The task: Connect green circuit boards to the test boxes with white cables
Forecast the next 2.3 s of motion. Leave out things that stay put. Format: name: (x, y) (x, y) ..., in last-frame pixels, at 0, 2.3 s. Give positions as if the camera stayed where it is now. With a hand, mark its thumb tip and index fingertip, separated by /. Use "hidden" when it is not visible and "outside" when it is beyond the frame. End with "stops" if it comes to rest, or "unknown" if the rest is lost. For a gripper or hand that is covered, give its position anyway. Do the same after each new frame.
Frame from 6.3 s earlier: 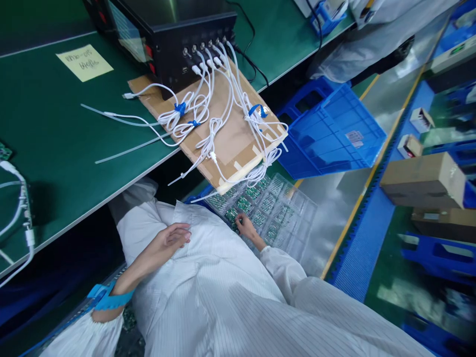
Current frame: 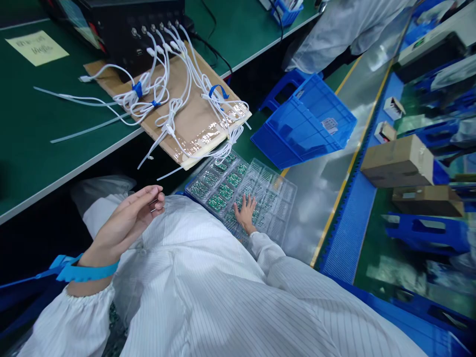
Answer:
clear plastic tray: (269, 201) (243, 199)
left hand: (161, 190)/(163, 189) (152, 182)/(156, 182)
right hand: (236, 204)/(244, 195) (259, 183)/(264, 183)

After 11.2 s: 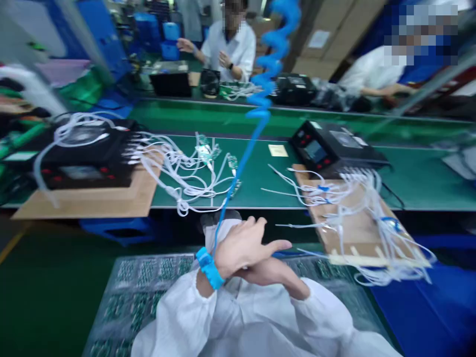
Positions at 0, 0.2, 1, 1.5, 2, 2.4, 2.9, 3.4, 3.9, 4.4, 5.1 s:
bunch of green circuit boards: hidden (273, 251) (284, 179) (282, 187) (274, 189) (271, 186) (275, 169) (284, 167) (286, 165) (290, 166) (279, 172)
white cable with blue tie: (321, 188) (321, 188) (321, 188) (316, 190) (311, 192) (319, 186) (320, 188) (325, 188) (325, 188) (327, 189) (330, 187)
left hand: (293, 244)/(275, 228) (314, 250)/(296, 248) (288, 165)/(289, 173) (290, 178)/(288, 180) (285, 184)/(279, 182) (283, 182)/(277, 178) (288, 164)/(278, 160) (297, 161)/(288, 158) (298, 159)/(289, 158) (305, 160)/(292, 158) (291, 158)/(275, 157)
right hand: (229, 261)/(224, 256) (284, 248)/(275, 243) (361, 209)/(348, 198) (296, 185)/(305, 163) (303, 169)/(298, 170) (284, 189)/(289, 177) (300, 178)/(296, 181) (307, 177)/(304, 180) (307, 176)/(304, 180) (308, 177)/(305, 183) (311, 172)/(307, 179)

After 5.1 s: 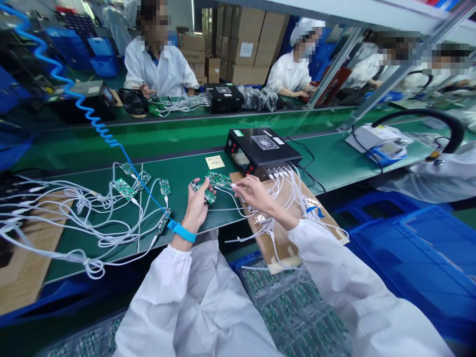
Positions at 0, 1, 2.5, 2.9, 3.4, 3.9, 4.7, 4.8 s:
left hand: (210, 177)/(200, 177) (220, 177)/(218, 183) (223, 176)/(221, 183) (215, 177)/(214, 183) (220, 183)/(220, 189) (219, 187)/(223, 190) stops
right hand: (231, 186)/(233, 192) (231, 188)/(232, 190) (228, 197)/(230, 196) (246, 188)/(248, 184) (225, 186)/(217, 178) (221, 185)/(219, 187) stops

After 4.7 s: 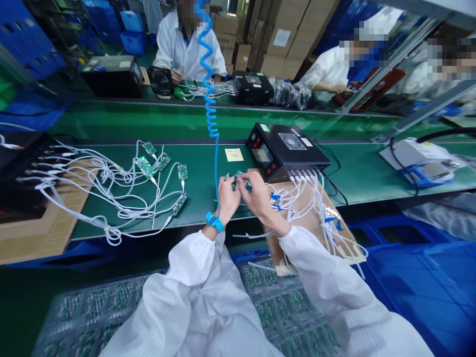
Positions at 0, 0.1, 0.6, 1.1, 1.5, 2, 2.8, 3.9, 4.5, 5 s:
bunch of green circuit boards: (231, 182) (232, 183) (235, 178) (231, 180) (230, 181) (230, 185) (212, 204) (213, 192) (217, 193) (215, 208)
left hand: (239, 181)/(243, 182) (239, 181)/(242, 183) (246, 181)/(245, 183) (241, 183)/(243, 183) (236, 184)/(238, 186) (236, 185)/(238, 184) (223, 192)/(219, 181) (223, 202)/(224, 198) (226, 204)/(226, 201) (234, 207)/(229, 208)
right hand: (242, 181)/(239, 181) (242, 180)/(239, 181) (243, 182)/(240, 177) (236, 183)/(233, 177) (237, 185)/(234, 182) (236, 186)/(232, 184) (229, 178)/(227, 175) (239, 198)/(239, 198) (241, 217)/(233, 208) (234, 212)/(230, 210)

